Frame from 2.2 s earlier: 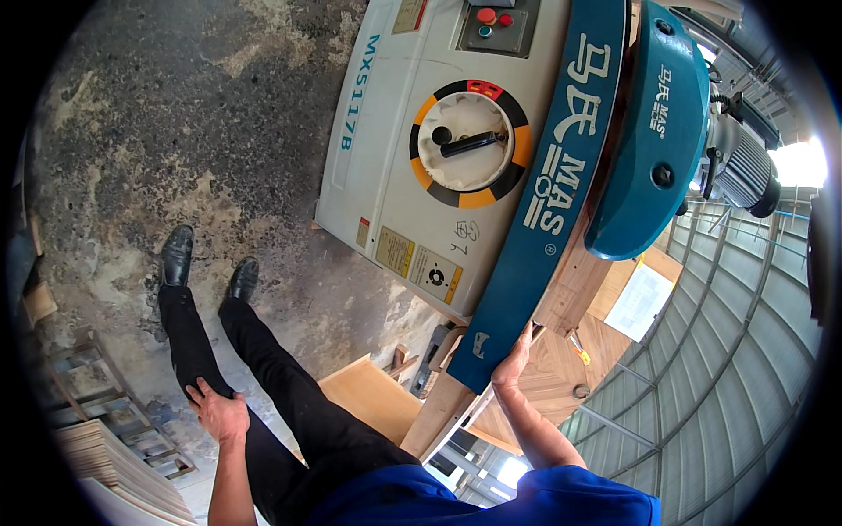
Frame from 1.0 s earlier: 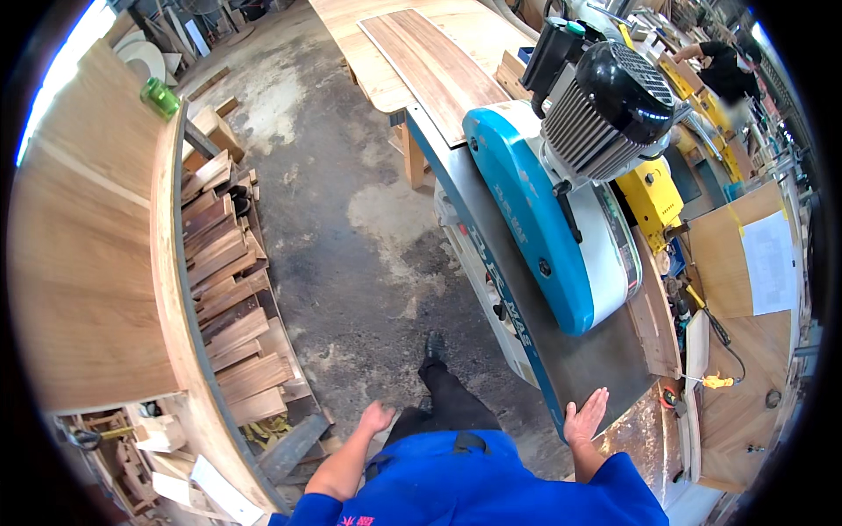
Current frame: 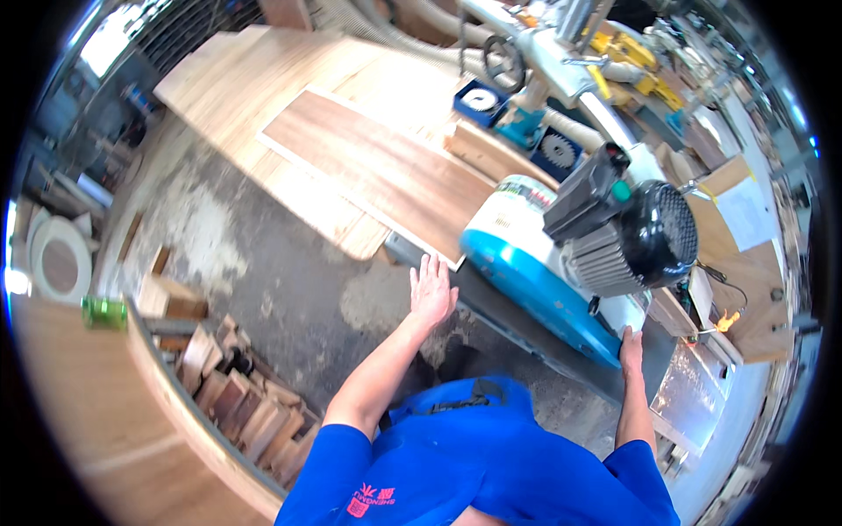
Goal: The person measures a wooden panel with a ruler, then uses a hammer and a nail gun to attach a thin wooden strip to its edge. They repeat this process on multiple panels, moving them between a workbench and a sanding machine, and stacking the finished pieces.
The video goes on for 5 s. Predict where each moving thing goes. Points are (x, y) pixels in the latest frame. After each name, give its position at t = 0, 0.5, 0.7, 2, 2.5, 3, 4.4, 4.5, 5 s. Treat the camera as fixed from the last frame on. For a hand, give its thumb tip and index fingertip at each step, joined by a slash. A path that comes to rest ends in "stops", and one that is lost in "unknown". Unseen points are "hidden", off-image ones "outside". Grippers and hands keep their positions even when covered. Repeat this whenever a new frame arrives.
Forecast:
wooden panel with pale edge strips: (382, 171) (382, 171) (382, 171) (382, 171) (382, 171) (382, 171) (382, 171) (382, 171) (350, 154)
power feeder crank with black handle: hidden outside outside (657, 3) outside hidden (671, 17) (663, 7) hidden
left hand: (454, 291)/(443, 262) (441, 268)/(435, 235) (414, 256)/(410, 225) outside (593, 35)/(589, 34) (594, 54)/(589, 59) outside/(539, 12) (522, 1)/(537, 8) (375, 193)/(370, 168)
right hand: (629, 328)/(635, 329) (618, 342)/(624, 340) (657, 337)/(656, 344) outside outside unknown

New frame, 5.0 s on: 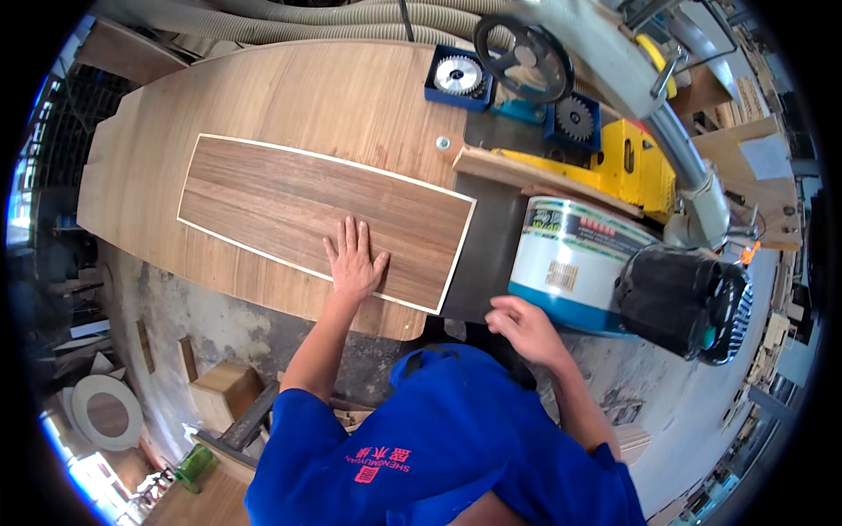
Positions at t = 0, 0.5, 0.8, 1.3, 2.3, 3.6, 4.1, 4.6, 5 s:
wooden panel with pale edge strips: (329, 217) (356, 268) (414, 307) (562, 363) (677, 360) (703, 299) stops
black tape measure: hidden hidden hidden hidden (746, 260) (746, 260) (743, 257) (731, 299) (731, 331)
left hand: (384, 251)/(360, 221) (411, 319)/(385, 286) (403, 374)/(407, 330) (493, 379)/(504, 369) (709, 366)/(709, 353) (720, 303)/(725, 287) (716, 310)/(720, 294) (725, 306)/(724, 294) (732, 314)/(730, 313)
right hand: (496, 322)/(495, 307) (452, 333)/(452, 342) (492, 356)/(487, 356) (632, 385)/(619, 384) (676, 387)/(672, 373) (724, 327)/(719, 332) (736, 258)/(740, 252) (727, 302)/(724, 295) (727, 332)/(725, 327)

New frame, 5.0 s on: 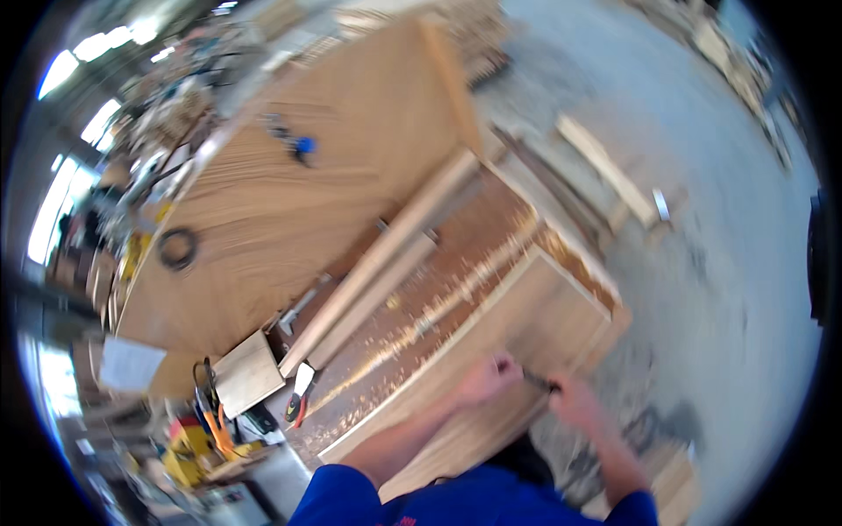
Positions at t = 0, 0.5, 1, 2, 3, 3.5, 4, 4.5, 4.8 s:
black tape measure: (558, 388) (622, 377) (628, 344) (627, 338) (624, 335) stops
left hand: (517, 372)/(514, 373) (517, 307)/(509, 277) (535, 297)/(527, 269) (529, 295)/(527, 265) stops
right hand: (554, 396)/(552, 380) (615, 375)/(616, 378) (625, 342)/(625, 346) (618, 335)/(623, 340) (610, 331)/(618, 339) stops

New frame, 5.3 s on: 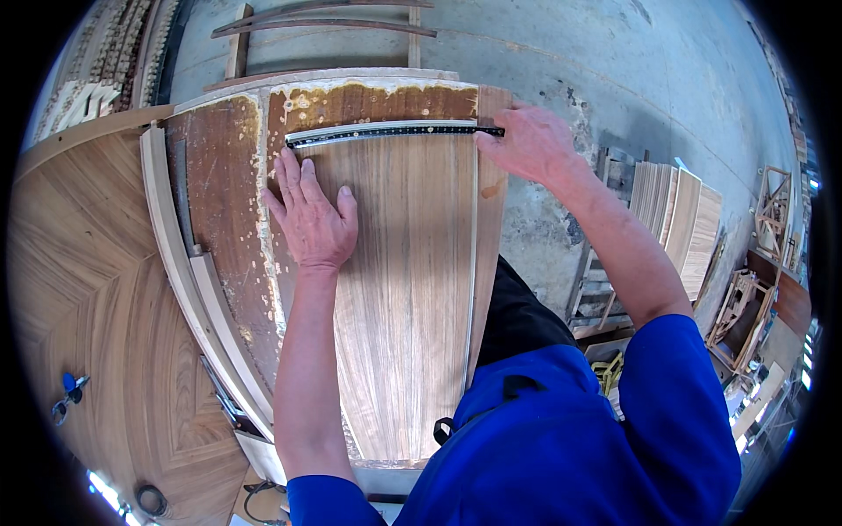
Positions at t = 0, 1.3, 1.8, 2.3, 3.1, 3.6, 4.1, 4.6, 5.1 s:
black tape measure: (509, 133) (404, 186) (341, 407) (337, 414) (327, 399) (280, 199) (288, 128) stops
left hand: (339, 191)/(305, 160) (381, 302)/(333, 304) (395, 411)/(388, 434) (393, 415)/(388, 431) (395, 412)/(389, 434) (379, 352)/(375, 384) (373, 363)/(377, 393) (373, 366)/(377, 395) unknown
right hand: (485, 137)/(504, 128) (395, 188)/(413, 165) (345, 379)/(341, 355) (340, 388)/(335, 367) (334, 372)/(326, 347) (304, 188)/(299, 162) (310, 126)/(305, 112) stops

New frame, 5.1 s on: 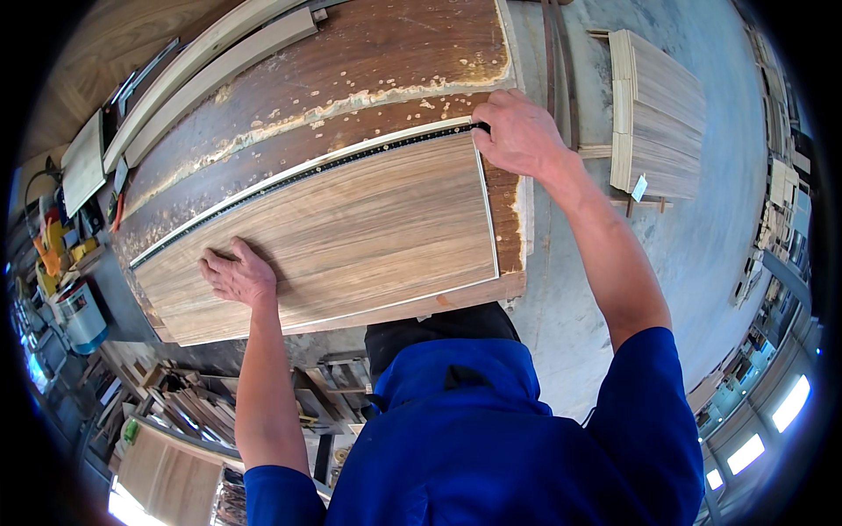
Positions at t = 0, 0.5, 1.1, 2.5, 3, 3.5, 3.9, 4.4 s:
black tape measure: (484, 128) (484, 127) (483, 128) (391, 196) (260, 262) (239, 287) (239, 287) hidden
hammer with yellow and black handle: hidden hidden hidden hidden (51, 213) (51, 213) (64, 173) (60, 184)
right hand: (483, 132)/(485, 121) (485, 130)/(487, 124) (484, 129)/(485, 122) (397, 183)/(400, 142) (286, 235)/(279, 206) (71, 294)/(75, 284) (62, 152)/(66, 145) (54, 165)/(60, 158)

